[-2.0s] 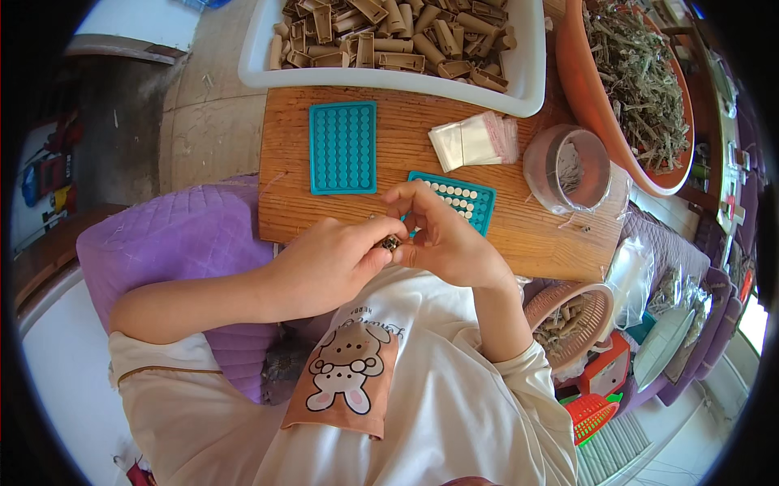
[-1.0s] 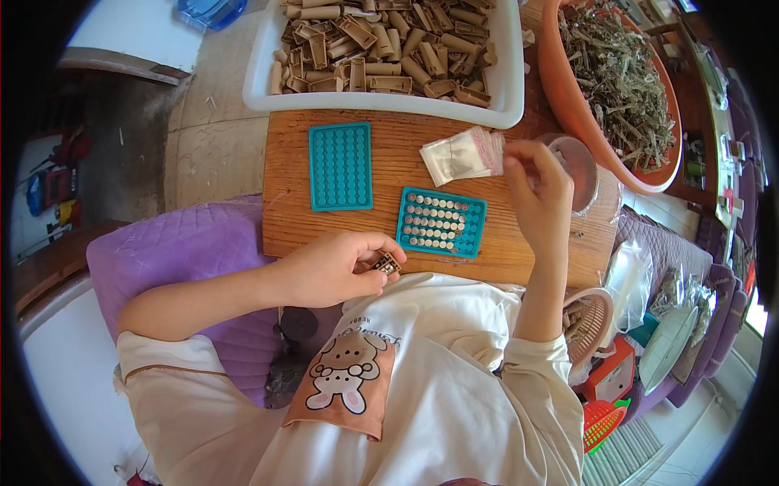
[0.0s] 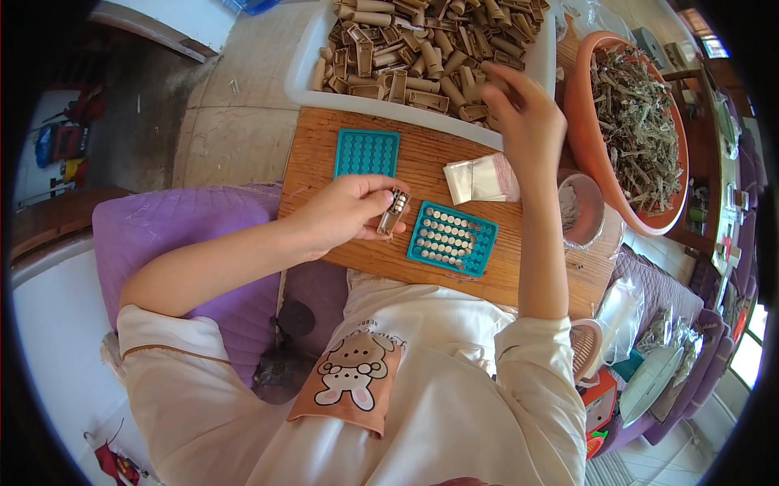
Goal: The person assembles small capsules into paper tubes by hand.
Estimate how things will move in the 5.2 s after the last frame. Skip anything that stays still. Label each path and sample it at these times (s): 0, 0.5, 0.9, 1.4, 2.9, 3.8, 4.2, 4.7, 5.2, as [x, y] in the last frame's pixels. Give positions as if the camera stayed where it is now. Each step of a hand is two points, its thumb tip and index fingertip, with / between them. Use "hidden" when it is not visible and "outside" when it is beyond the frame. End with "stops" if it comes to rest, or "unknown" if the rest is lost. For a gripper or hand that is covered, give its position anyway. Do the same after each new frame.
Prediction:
brown tube half-shell with batteries: [392, 213] [393, 167] [389, 151] [404, 164] [407, 196] [403, 216] [408, 238] [409, 248] [404, 258]
brown tube half-shell cover: [497, 87] [524, 168] [437, 177] [420, 167] [419, 198] [410, 218] [414, 241] [414, 250] [410, 260]
small white plastic tab: hidden hidden hidden hidden hidden [487, 210] [429, 225] [427, 236] [421, 246]
left hand: [390, 195]/[404, 196] [390, 162]/[400, 145] [393, 172]/[399, 133] [408, 189]/[414, 150] [410, 215]/[423, 187] [393, 188]/[420, 205] [409, 207]/[430, 212] [410, 221]/[430, 225] [413, 234]/[427, 244]
right hand: [488, 89]/[494, 69] [523, 182]/[529, 167] [421, 204]/[429, 174] [389, 194]/[402, 174] [567, 206]/[569, 200] [503, 202]/[502, 195] [441, 216]/[444, 215] [432, 235]/[439, 238] [426, 247]/[432, 245]

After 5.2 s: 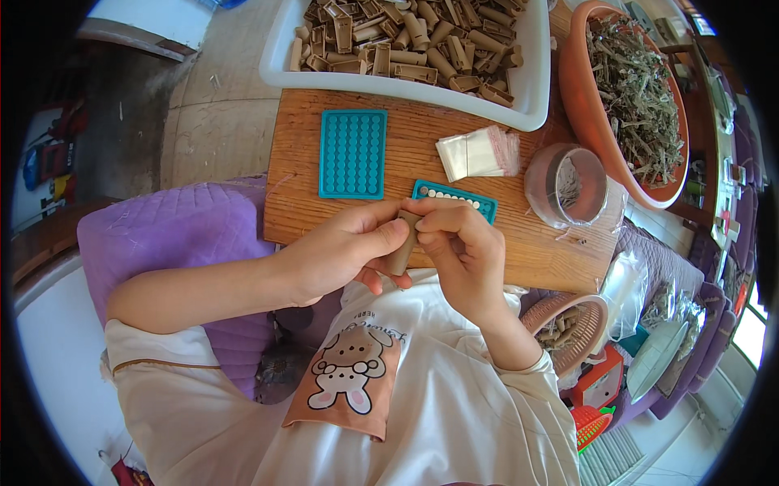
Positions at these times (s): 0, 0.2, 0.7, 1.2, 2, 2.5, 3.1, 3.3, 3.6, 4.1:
brown tube half-shell with batteries: [399, 243] [404, 242] [420, 252] [528, 281] hidden hidden hidden hidden hidden hidden
brown tube half-shell cover: [405, 245] [410, 245] [428, 255] [530, 283] hidden hidden hidden hidden hidden hidden
brown tube half-shell: hidden hidden hidden hidden hidden [402, 14] [439, 89] [382, 205] [370, 223] [369, 228]
left hand: [407, 217]/[423, 226] [412, 218]/[427, 226] [418, 271]/[417, 219] [411, 227]/[410, 177] [393, 235]/[402, 227] [399, 207]/[404, 205] [369, 130]/[394, 160] [390, 160]/[408, 183] [374, 234]/[391, 237] [381, 224]/[394, 229]
right hand: [422, 230]/[429, 228] [429, 228]/[437, 226] [448, 282]/[440, 234] [540, 295]/[547, 279] [404, 13]/[413, 7] [418, 27]/[425, 19] [464, 104]/[457, 84] [429, 189]/[412, 167] [603, 69]/[611, 57] [730, 114]/[730, 109]

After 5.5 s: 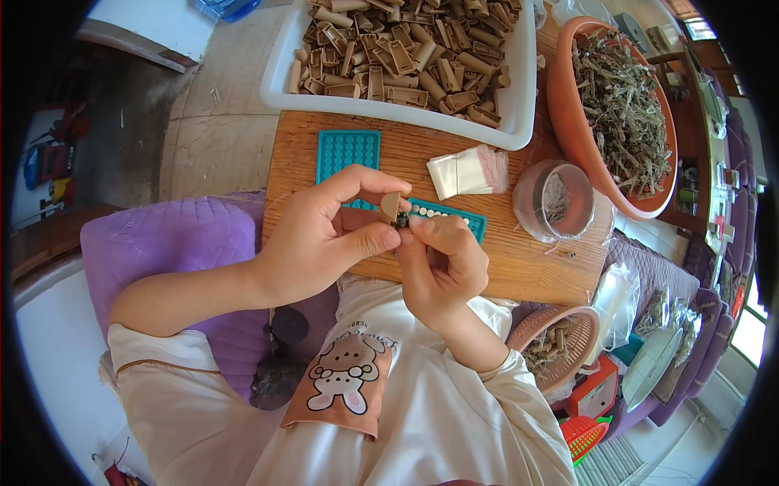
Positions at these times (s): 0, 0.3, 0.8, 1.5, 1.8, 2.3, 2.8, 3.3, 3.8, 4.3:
brown tube half-shell: [393, 207] [382, 184] [374, 185] [367, 175] [367, 174] [366, 170] [379, 182] [391, 248] [392, 243] [402, 242]
bundled wire light string: [403, 220] [382, 191] [375, 177] [368, 174] [371, 172] [368, 166] [379, 185] [396, 240] [398, 237] hidden
left hand: [397, 237]/[402, 189] [383, 199]/[396, 163] [367, 161]/[392, 157] [363, 165]/[379, 146] [369, 170]/[378, 141] [351, 143]/[376, 139] [378, 188]/[395, 172] [396, 239]/[409, 225] [398, 232]/[408, 222] [398, 253]/[408, 226]
right hand: [397, 230]/[416, 228] [382, 222]/[388, 200] [382, 212]/[385, 181] [390, 218]/[406, 209] [385, 223]/[405, 204] [376, 204]/[402, 155] [374, 210]/[390, 165] [456, 227]/[459, 208] [471, 225]/[471, 211] [425, 251]/[444, 236]

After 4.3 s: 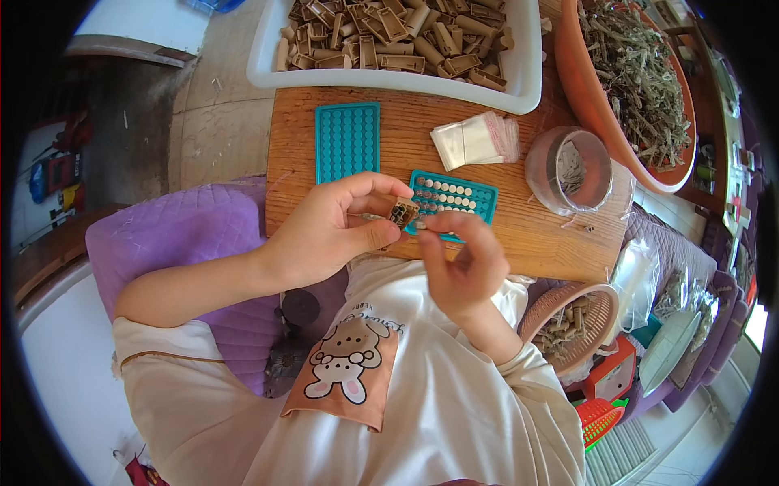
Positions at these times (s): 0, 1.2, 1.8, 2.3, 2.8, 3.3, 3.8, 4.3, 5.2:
brown tube half-shell: [400, 216] [390, 222] [403, 228] [399, 226] [389, 230] [382, 223] [395, 224] [390, 225] [377, 188]
silver button cell: [421, 224] [396, 216] hidden hidden hidden hidden hidden hidden hidden
silver button cell: hidden [474, 208] [412, 234] [405, 230] [397, 227] hidden hidden hidden hidden
silver button cell: hidden hidden hidden hidden hidden hidden [465, 212] [398, 229] hidden
left hand: [395, 228]/[406, 199] [388, 219]/[404, 200] [398, 245]/[412, 213] [395, 238]/[408, 214] [390, 231]/[405, 215] [388, 217]/[401, 213] [399, 227]/[408, 211] [390, 237]/[398, 216] [382, 187]/[393, 172]
right hand: [427, 225]/[446, 208] [479, 209]/[489, 196] [407, 239]/[441, 262] [399, 236]/[423, 252] [400, 233]/[410, 234] [480, 210]/[484, 198] [468, 216]/[476, 206] [407, 234]/[414, 229] [471, 66]/[461, 59]

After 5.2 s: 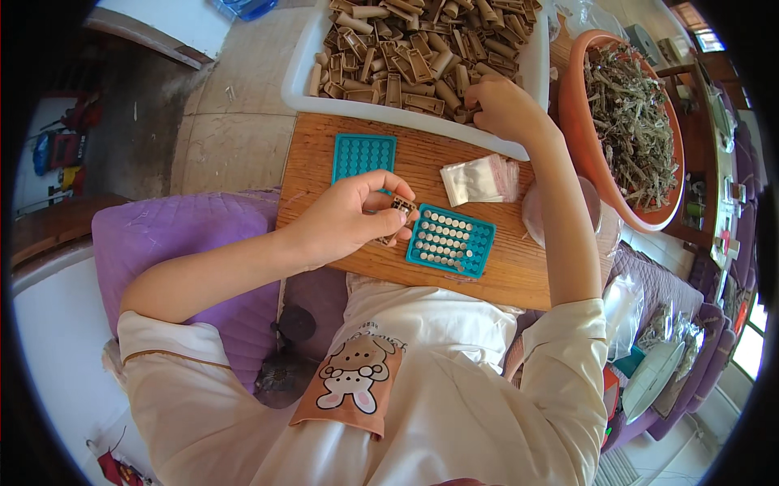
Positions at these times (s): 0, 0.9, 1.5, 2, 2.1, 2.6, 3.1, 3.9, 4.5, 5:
brown tube half-shell: [397, 217] [453, 206] [506, 246] [502, 257] [499, 257] [494, 265] [472, 253] [477, 248] [483, 256] [485, 274]
bundled wire light string: hidden hidden [510, 206] [499, 209] [495, 208] [517, 232] [504, 253] [500, 268] hidden hidden
brown tube half-shell cover: [467, 112] [522, 161] [519, 246] [515, 258] [512, 258] [502, 265] [478, 255] [483, 247] [489, 256] [490, 276]
small white plastic tab: hidden hidden hidden hidden hidden hidden hidden [570, 198] [527, 233] [509, 273]
left hand: [403, 217]/[412, 204] [444, 183]/[464, 172] [498, 258]/[498, 220] [511, 276]/[512, 240] [511, 280]/[510, 241] [519, 281]/[514, 254] [456, 239]/[487, 231] [464, 236]/[486, 227] [470, 239]/[495, 237] [487, 262]/[499, 254]
right hand: [484, 111]/[476, 103] [522, 180]/[524, 141] [513, 264]/[521, 235] [496, 269]/[507, 250] [494, 269]/[505, 249] [474, 278]/[481, 259] [573, 215]/[575, 207] [574, 202]/[574, 198] [545, 240]/[543, 230] [520, 274]/[527, 270]

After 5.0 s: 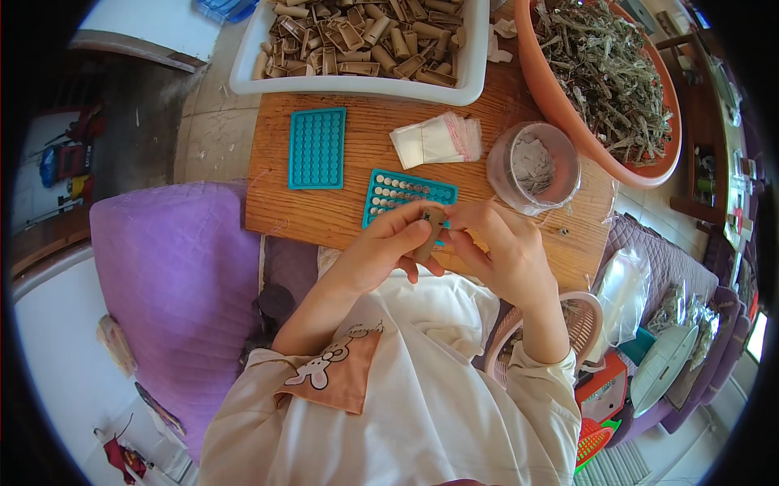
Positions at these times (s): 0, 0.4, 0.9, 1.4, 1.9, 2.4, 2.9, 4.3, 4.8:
brown tube half-shell: [426, 233] [424, 237] [427, 234] [435, 225] [433, 218] [479, 242] hidden hidden hidden
brown tube half-shell cover: [432, 236] [430, 239] [433, 237] [441, 228] [440, 220] [483, 244] hidden hidden hidden
small white plastic tab: [444, 227] [442, 234] [446, 228] [454, 217] [451, 210] hidden hidden hidden hidden
bundled wire light string: hidden hidden hidden hidden hidden hidden hidden [583, 3] [619, 6]
left hand: [423, 218]/[446, 212] [424, 223]/[444, 218] [426, 217]/[450, 216] [432, 209]/[455, 208] [434, 202]/[454, 199] [467, 208]/[481, 201] [335, 49]/[335, 36] [341, 12]/[329, 13] [338, 8]/[326, 3]
right hand: [461, 230]/[464, 222] [454, 229]/[459, 226] [458, 236]/[459, 230] [462, 216]/[467, 212] [457, 212]/[460, 207] [498, 246]/[509, 227] [563, 335]/[567, 327] [585, 4]/[589, 4] [628, 10]/[627, 8]

